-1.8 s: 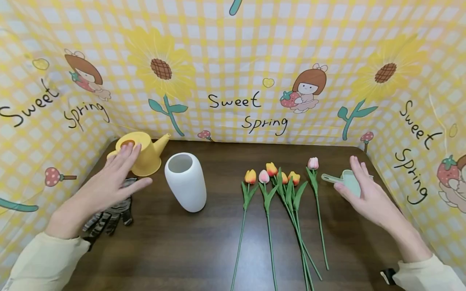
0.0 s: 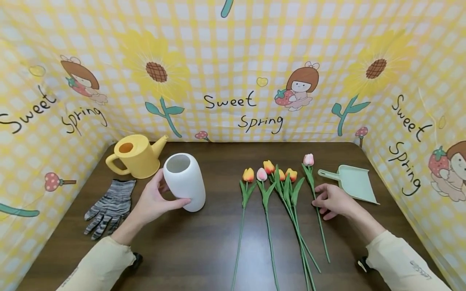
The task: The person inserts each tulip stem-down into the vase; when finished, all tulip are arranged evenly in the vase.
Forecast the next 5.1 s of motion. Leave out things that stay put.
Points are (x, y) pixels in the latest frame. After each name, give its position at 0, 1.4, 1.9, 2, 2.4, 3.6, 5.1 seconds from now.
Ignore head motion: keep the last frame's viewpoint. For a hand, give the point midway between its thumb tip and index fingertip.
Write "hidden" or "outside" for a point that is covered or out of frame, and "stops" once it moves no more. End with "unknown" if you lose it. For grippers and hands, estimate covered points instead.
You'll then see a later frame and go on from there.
pink tulip: (314, 193) (310, 165) (301, 131) (295, 127) (268, 104) (198, 131) (164, 154)
right hand: (305, 197) (298, 168) (281, 139) (275, 134) (249, 112) (186, 139) (169, 148)

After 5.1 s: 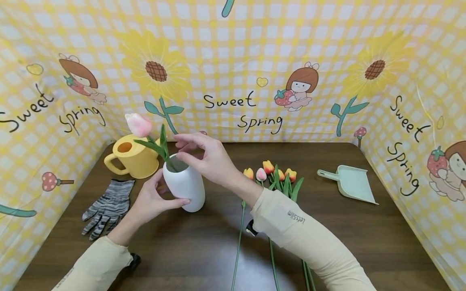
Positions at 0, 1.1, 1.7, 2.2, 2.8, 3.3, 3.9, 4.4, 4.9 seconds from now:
yellow-orange tulip: (293, 197) (293, 197) (293, 197) (293, 197) (292, 212) (294, 210) (303, 193) (295, 170) (279, 158)
right hand: (169, 148) (278, 179) (291, 210) (284, 216) (283, 217) (285, 213) (294, 198) (286, 181) (269, 163)

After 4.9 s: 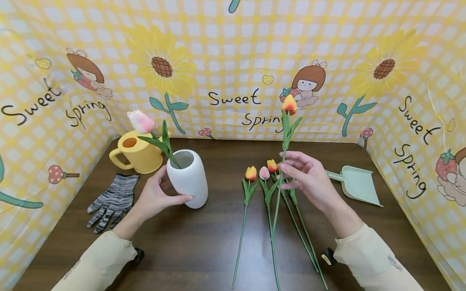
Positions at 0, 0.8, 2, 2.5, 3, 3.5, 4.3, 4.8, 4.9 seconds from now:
yellow-orange tulip: (284, 158) (249, 139) (230, 98) (232, 104) (196, 129) (170, 156) stops
right hand: (273, 161) (237, 147) (214, 111) (214, 114) (186, 135) (176, 149) (210, 152) (267, 177) (274, 181)

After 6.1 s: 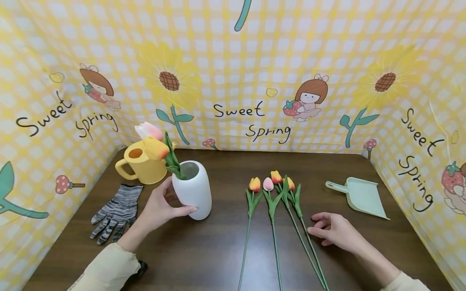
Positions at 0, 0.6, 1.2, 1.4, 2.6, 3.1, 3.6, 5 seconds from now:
yellow-orange tulip: (301, 217) (301, 217) (305, 217) (307, 218) (319, 212) (325, 205) (325, 197) (334, 179)
right hand: (299, 223) (297, 227) (295, 229) (295, 228) (304, 216) (307, 206) (308, 200) (304, 180)

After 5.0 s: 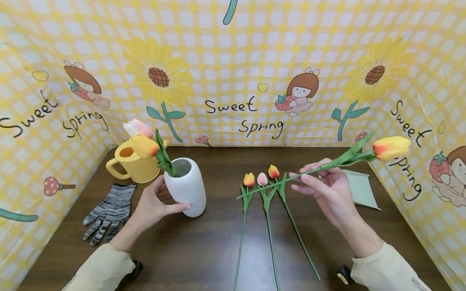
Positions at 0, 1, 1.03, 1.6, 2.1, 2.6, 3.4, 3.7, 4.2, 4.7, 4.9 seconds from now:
yellow-orange tulip: (319, 169) (297, 134) (296, 133) (267, 128) (235, 134) (213, 134) (193, 142) (187, 144) (183, 142) (178, 141) (185, 153)
right hand: (296, 173) (268, 141) (267, 141) (242, 136) (218, 140) (198, 143) (182, 154) (178, 154) (175, 152) stops

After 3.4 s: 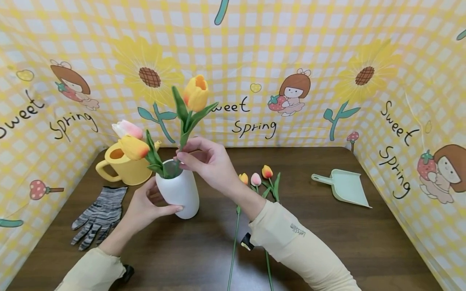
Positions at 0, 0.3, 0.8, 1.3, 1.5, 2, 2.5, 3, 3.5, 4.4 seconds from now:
yellow-orange tulip: (183, 143) (176, 145) (172, 143) (167, 142) (175, 154) stops
right hand: (173, 155) (170, 155) (167, 153) (165, 151) (167, 151) (186, 153) (245, 168) (282, 192) (286, 202) (278, 213)

